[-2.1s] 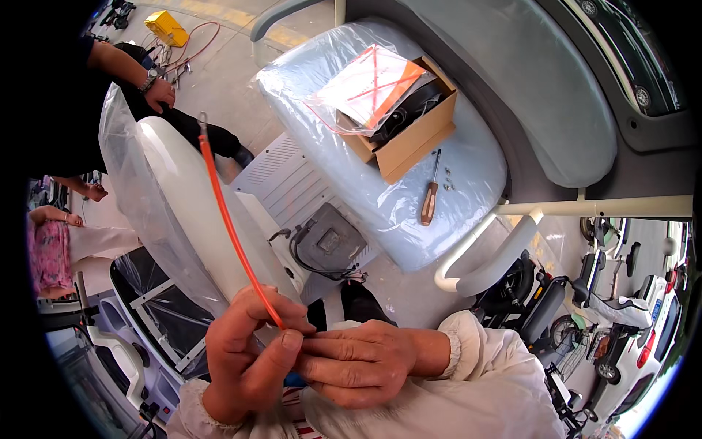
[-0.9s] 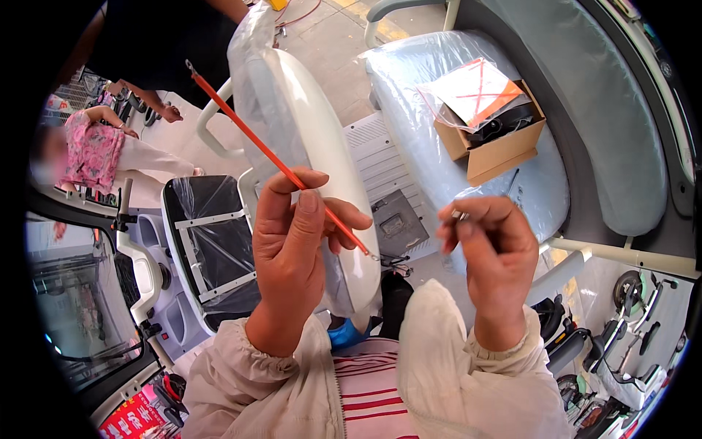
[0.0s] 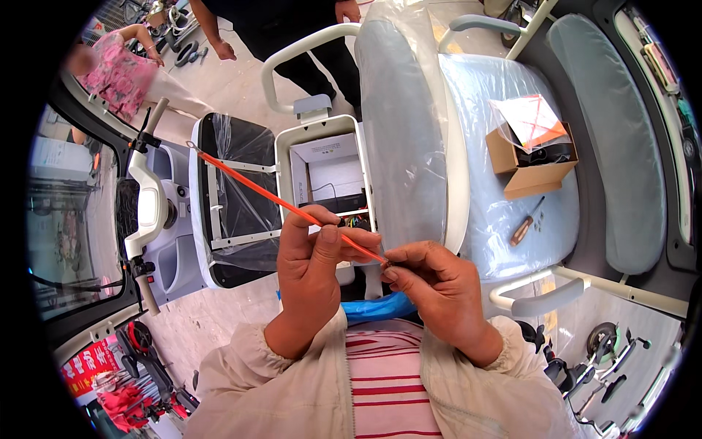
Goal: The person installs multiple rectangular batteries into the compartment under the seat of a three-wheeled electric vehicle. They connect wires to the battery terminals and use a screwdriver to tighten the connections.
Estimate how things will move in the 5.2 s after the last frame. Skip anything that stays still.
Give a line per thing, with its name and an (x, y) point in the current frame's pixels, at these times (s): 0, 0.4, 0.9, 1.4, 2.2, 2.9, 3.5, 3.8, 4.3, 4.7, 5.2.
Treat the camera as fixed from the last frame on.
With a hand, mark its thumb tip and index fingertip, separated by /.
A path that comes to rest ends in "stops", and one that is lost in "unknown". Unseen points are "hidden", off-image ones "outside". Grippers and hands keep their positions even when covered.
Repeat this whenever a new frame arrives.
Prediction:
red cable with ring terminals: (285, 204) (300, 273) (316, 296) (239, 220) (298, 186) (293, 198) (293, 200) (293, 202) (294, 203) (297, 202) (302, 196)
small metal terminal screw: (385, 262) (382, 283) (373, 286) (289, 207) hidden hidden hidden hidden hidden hidden hidden
brown-handled screwdriver: (528, 222) (528, 222) (528, 222) (536, 222) (305, 203) (302, 212) (303, 210) (296, 216) stops
left hand: (326, 226)/(334, 218) (349, 286)/(352, 270) (358, 297)/(369, 285) (280, 213)/(286, 207) (309, 206)/(311, 208) (305, 215)/(309, 218) (305, 217)/(308, 218) (305, 221)/(307, 221) (306, 220)/(306, 220) (307, 217)/(307, 218) (308, 214)/(308, 215)
right hand: (394, 272)/(390, 256) (392, 291)/(391, 280) (520, 221)/(519, 214) (523, 230)/(526, 223) (305, 223)/(310, 210) (299, 229)/(306, 217) (302, 219)/(308, 215) (290, 226)/(303, 218) (288, 222)/(300, 218) (286, 224)/(298, 218) (286, 223)/(294, 220)

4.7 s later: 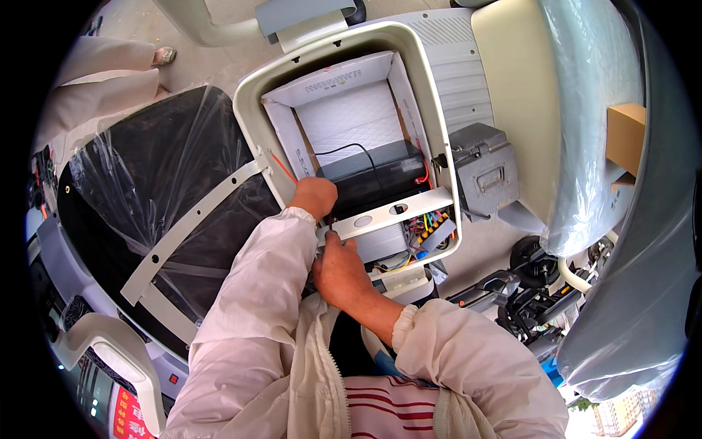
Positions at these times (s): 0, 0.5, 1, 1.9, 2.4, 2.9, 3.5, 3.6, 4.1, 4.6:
red cable with ring terminals: (295, 179) (301, 167) (305, 155) (311, 182) (311, 182) (311, 182) (315, 169) (314, 165) (306, 168) (305, 168)
left hand: (323, 202)/(322, 200) (323, 198)/(323, 198) (324, 171)/(330, 170) (337, 228)/(338, 241) (332, 227)/(340, 233) (333, 226)/(338, 233) (338, 188)/(341, 183) (333, 189)/(334, 184) (317, 203)/(314, 200) (316, 204)/(313, 199)
right hand: (319, 263)/(333, 241) (318, 261)/(327, 245) (336, 224)/(337, 234) (333, 261)/(352, 251) (344, 263)/(354, 249) (323, 264)/(342, 251) (335, 270)/(337, 247) (336, 268)/(335, 244) (325, 260)/(332, 246) (319, 254)/(331, 240)

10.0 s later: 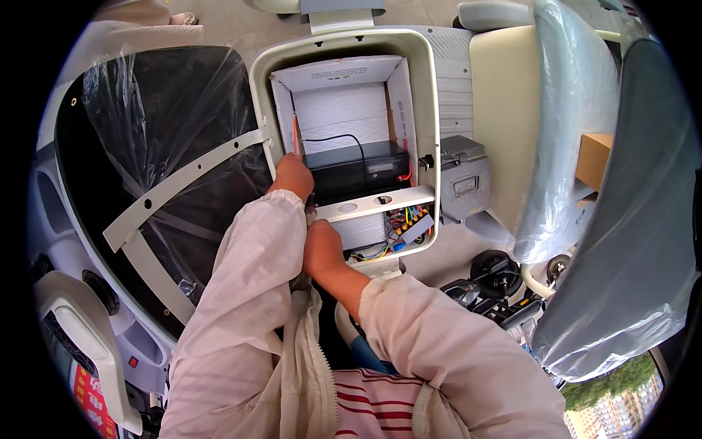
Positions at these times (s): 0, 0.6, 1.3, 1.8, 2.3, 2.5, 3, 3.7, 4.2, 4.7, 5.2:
brown-handled screwdriver: (310, 217) (308, 215) (309, 212) (315, 208) (310, 210) (313, 210) (313, 210) (305, 207) (630, 393) (617, 374) (605, 285)
thin black wire: (354, 137) (354, 137) (354, 137) (354, 137) (354, 137) (354, 137) (354, 137) (354, 137) (347, 135) (383, 123) hidden
left hand: (297, 185)/(293, 184) (295, 185)/(291, 183) (296, 182)/(293, 181) (306, 185)/(313, 186) (308, 218)/(320, 217) (311, 218)/(324, 218) (314, 216)/(324, 220) (299, 201)/(312, 210) (364, 161)/(351, 152) (397, 150)/(400, 154) (317, 193)/(320, 187)
right hand: (292, 243)/(301, 236) (296, 230)/(312, 224) (299, 228)/(306, 228) (308, 223)/(310, 225) (303, 225)/(305, 226) (305, 223)/(307, 224) (310, 221)/(310, 224) (303, 217)/(312, 221) (592, 432)/(608, 384) (595, 401)/(597, 366) (582, 290)/(579, 279)

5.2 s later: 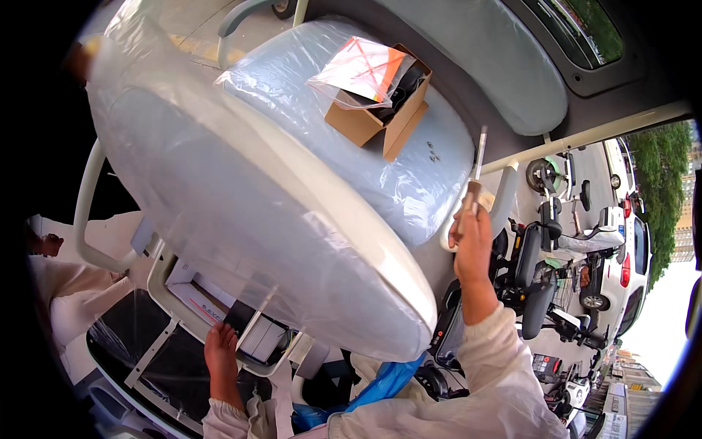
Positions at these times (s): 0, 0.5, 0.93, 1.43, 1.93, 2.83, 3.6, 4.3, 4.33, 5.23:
brown-handled screwdriver: (475, 184) (414, 161) stops
teal and black rectangular battery: (378, 326) (378, 326) (378, 326) (378, 326) (378, 326) (380, 326) (408, 396) outside outside (219, 303)
left hand: (216, 329)/(225, 323) (255, 412)/(259, 406) (330, 423)/(326, 401) (350, 427)/(342, 405) outside/(324, 436) (363, 319)/(362, 328) (388, 419)/(373, 413) outside outside (202, 336)/(217, 329)
right hand: (470, 214)/(462, 207) (423, 198)/(435, 192) (444, 378)/(441, 380) (423, 375)/(418, 373) (407, 353)/(405, 355) (401, 318)/(397, 324) (445, 390)/(440, 376) outside/(386, 437) outside/(363, 432) (212, 262)/(222, 251)

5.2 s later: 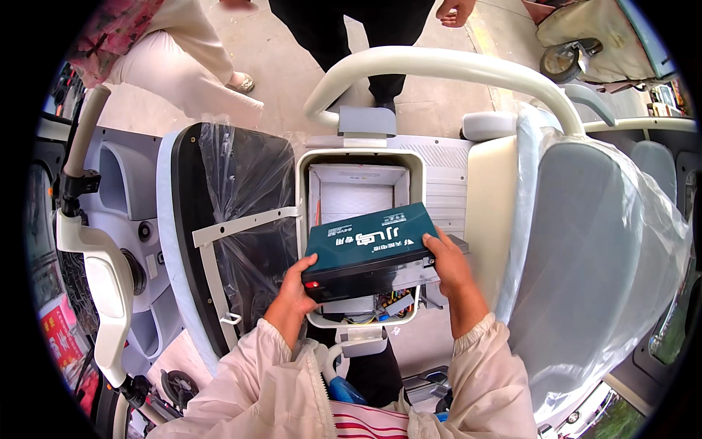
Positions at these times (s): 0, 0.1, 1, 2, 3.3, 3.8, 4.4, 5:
teal and black rectangular battery: (370, 252) (367, 241) (365, 232) (362, 222) (362, 206) (356, 207) (354, 206) (358, 211)
left hand: (315, 255)/(329, 259) (312, 249)/(326, 251) (314, 231)/(321, 236) (306, 222)/(312, 230) (346, 236)/(357, 203) (343, 237)/(357, 203) (338, 239)/(348, 208) (336, 238)/(349, 211)
right hand: (427, 237)/(426, 227) (426, 234)/(428, 226) (416, 239)/(408, 245) (405, 215)/(415, 242) (391, 254)/(395, 250) (383, 273)/(387, 265) (391, 233)/(391, 215) (383, 230)/(370, 209)

